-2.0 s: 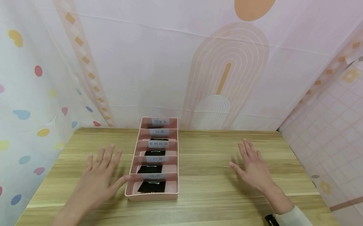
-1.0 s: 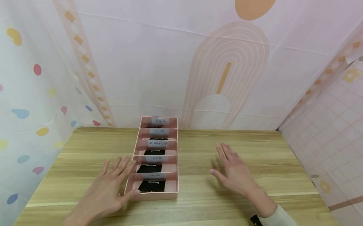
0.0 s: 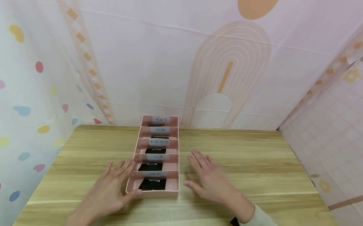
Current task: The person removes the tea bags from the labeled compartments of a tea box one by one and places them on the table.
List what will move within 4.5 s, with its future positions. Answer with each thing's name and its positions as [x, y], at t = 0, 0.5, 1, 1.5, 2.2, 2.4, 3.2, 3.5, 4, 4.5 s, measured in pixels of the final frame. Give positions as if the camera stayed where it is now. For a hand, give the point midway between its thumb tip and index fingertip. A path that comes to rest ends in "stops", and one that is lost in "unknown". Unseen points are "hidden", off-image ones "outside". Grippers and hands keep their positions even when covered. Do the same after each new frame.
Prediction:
green and black tea bag: [153, 185] [153, 185] [153, 185] [151, 185] [151, 185] [151, 188] [157, 182] [160, 179] [168, 165] [183, 151]
right hand: [178, 167] [161, 177] [150, 187] [150, 190] [151, 191] [151, 190] [155, 178] [159, 173] [168, 158] [184, 144]

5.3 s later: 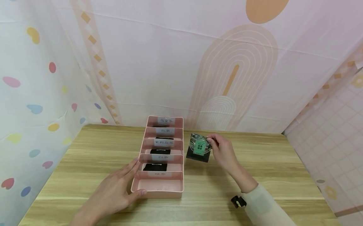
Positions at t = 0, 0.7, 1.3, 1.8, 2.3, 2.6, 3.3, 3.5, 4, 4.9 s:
green and black tea bag: [199, 148] [200, 150] [198, 154] stops
right hand: [199, 139] [197, 141] [195, 145] [195, 146] [195, 146] [196, 145] [196, 139] [197, 138] [192, 140] [165, 155]

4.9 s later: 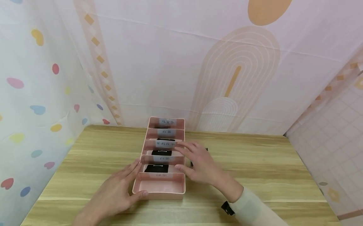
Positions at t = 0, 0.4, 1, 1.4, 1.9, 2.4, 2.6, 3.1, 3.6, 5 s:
white and black tea bag: [157, 168] [157, 168] [157, 168] [155, 168] [154, 168] [157, 170] [157, 170] [159, 167] [164, 163] [190, 145]
right hand: [167, 156] [157, 164] [150, 171] [151, 173] [152, 173] [153, 172] [153, 170] [156, 165] [162, 158] [189, 139]

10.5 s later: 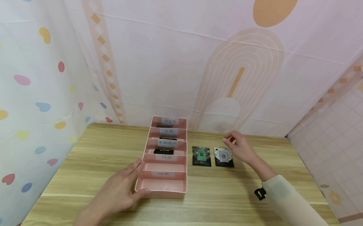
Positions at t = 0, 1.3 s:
right hand: [214, 139] [176, 147]

